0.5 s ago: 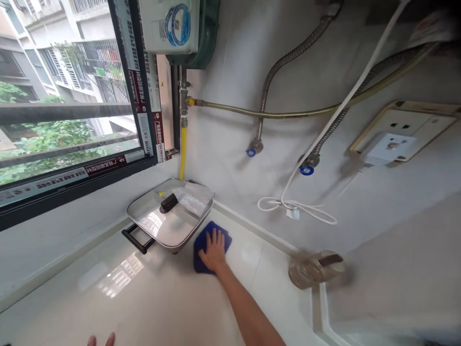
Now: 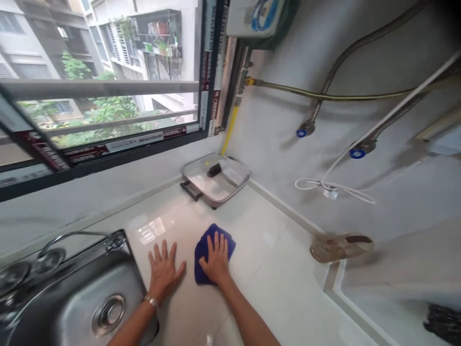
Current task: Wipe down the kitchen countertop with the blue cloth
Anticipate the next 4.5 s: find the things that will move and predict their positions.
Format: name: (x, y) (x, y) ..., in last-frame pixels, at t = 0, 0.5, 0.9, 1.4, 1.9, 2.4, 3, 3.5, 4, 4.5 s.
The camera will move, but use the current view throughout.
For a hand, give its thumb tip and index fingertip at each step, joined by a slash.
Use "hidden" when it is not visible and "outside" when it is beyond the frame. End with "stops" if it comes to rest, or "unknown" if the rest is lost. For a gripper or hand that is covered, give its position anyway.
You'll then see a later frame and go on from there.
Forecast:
blue cloth: (213, 254) (229, 316) (224, 283) (184, 224) (141, 223) (149, 279) outside (71, 303) (87, 274) (64, 295)
left hand: (181, 262)/(174, 245) (170, 300)/(171, 278) outside unknown
right hand: (202, 258)/(209, 236) (223, 321)/(221, 291) (215, 283)/(222, 261) (175, 225)/(185, 213) (133, 232)/(131, 221) (145, 289)/(133, 280) outside/(137, 333) (78, 309)/(82, 289) (85, 290)/(79, 278) (53, 313)/(48, 303)

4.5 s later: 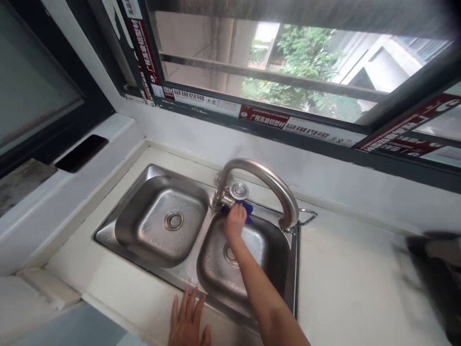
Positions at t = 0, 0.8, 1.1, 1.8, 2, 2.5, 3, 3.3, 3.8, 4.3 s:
blue cloth: (241, 210) (239, 209) (235, 208) (203, 231) (236, 276) (345, 310) (344, 307) (348, 308) (347, 306) (350, 305)
round metal sink strainer: (238, 189) (238, 189) (238, 189) (238, 189) (238, 189) (238, 189) (240, 185) (240, 182) (256, 199) (262, 218)
left hand: (200, 322)/(205, 296) (200, 322)/(205, 298) (200, 323)/(205, 299) (199, 322)/(204, 300) (200, 317)/(205, 299) (250, 232)/(255, 222) (249, 192)/(243, 181) (246, 191)/(239, 177) (254, 209)/(259, 192) (246, 234)/(261, 223)
right hand: (232, 215)/(231, 204) (237, 209)/(234, 199) (230, 214)/(231, 202) (204, 245)/(199, 233) (251, 268)/(247, 254) (350, 321)/(368, 307) (352, 315)/(369, 307) (353, 316)/(372, 307) stops

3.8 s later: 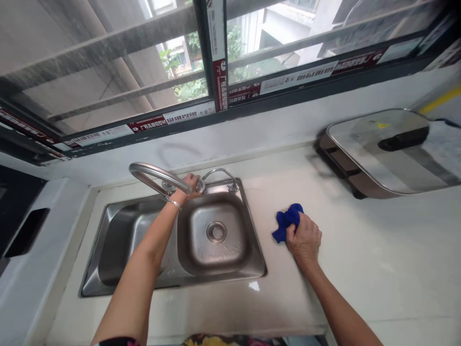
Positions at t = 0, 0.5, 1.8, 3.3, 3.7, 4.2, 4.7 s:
blue cloth: (287, 222) (288, 220) (287, 223) outside outside hidden hidden
round metal sink strainer: (199, 185) (204, 198) (189, 179) hidden hidden hidden hidden
left hand: (200, 194)/(199, 179) (199, 216)/(208, 202) (203, 199)/(197, 187) outside outside unknown
right hand: (292, 226)/(300, 213) (292, 225)/(301, 212) (292, 226)/(299, 212) outside outside unknown

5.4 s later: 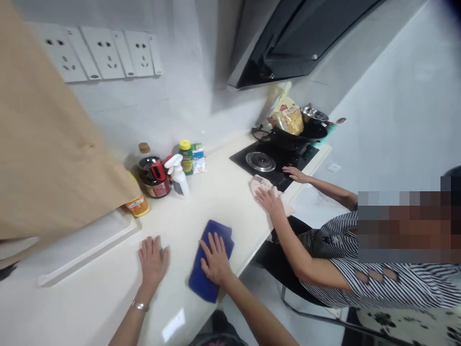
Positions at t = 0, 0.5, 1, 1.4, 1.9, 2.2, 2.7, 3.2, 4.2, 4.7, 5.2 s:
blue cloth: (211, 259) (231, 236) (208, 205) (213, 230) (230, 261) (230, 261) (226, 225) (223, 192) (209, 216) (207, 258) (202, 263)
left hand: (163, 248)/(157, 239) (171, 239)/(161, 231) (171, 238)/(162, 230) (173, 237)/(162, 228) (168, 242)/(161, 233) (153, 251)/(147, 240) (154, 251)/(147, 240) (153, 252)/(147, 238) (153, 251)/(147, 240) (179, 263)/(176, 253) (186, 269)/(186, 266)
right hand: (201, 260)/(200, 241) (225, 238)/(224, 218) (202, 204)/(199, 196) (207, 235)/(205, 215) (223, 262)/(224, 241) (223, 257)/(222, 237) (219, 220)/(221, 207) (217, 187)/(222, 179) (203, 214)/(202, 201) (211, 249)/(211, 237) (213, 244)/(222, 229)

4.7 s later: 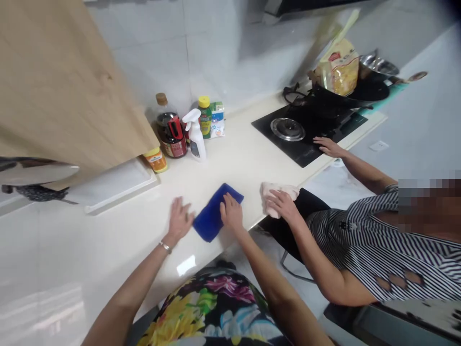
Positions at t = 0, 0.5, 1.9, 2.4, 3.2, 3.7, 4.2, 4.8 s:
blue cloth: (218, 211) (213, 215) (197, 218) (199, 215) (226, 168) (217, 147) (229, 163) (198, 191)
left hand: (192, 212)/(191, 205) (199, 217)/(199, 215) (191, 234)/(192, 231) (168, 210)/(160, 199) (156, 208)/(147, 200) (156, 208)/(148, 196) (156, 208)/(147, 200) (156, 209)/(147, 200)
right hand: (222, 204)/(223, 195) (224, 201)/(234, 190) (199, 229)/(194, 224) (190, 224)/(186, 210) (218, 171)/(217, 162) (210, 150)/(207, 143) (222, 166)/(220, 157) (192, 200)/(185, 190)

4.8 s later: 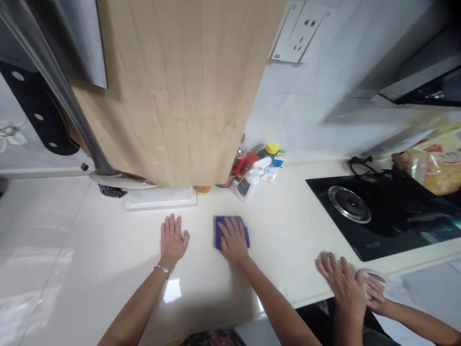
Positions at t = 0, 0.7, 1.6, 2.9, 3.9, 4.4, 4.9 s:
blue cloth: (231, 232) (224, 209) (275, 289) (226, 290) (221, 206) (190, 261) (192, 261)
left hand: (184, 231)/(179, 217) (185, 232)/(179, 218) (158, 239)/(159, 226) (130, 244)/(129, 228) (130, 242)/(130, 227) (131, 244)/(129, 229) (211, 272)/(200, 246)
right hand: (222, 239)/(219, 224) (214, 214)/(214, 201) (265, 288)/(269, 270) (218, 296)/(216, 276) (214, 204)/(219, 194) (184, 264)/(191, 245) (253, 281)/(259, 267)

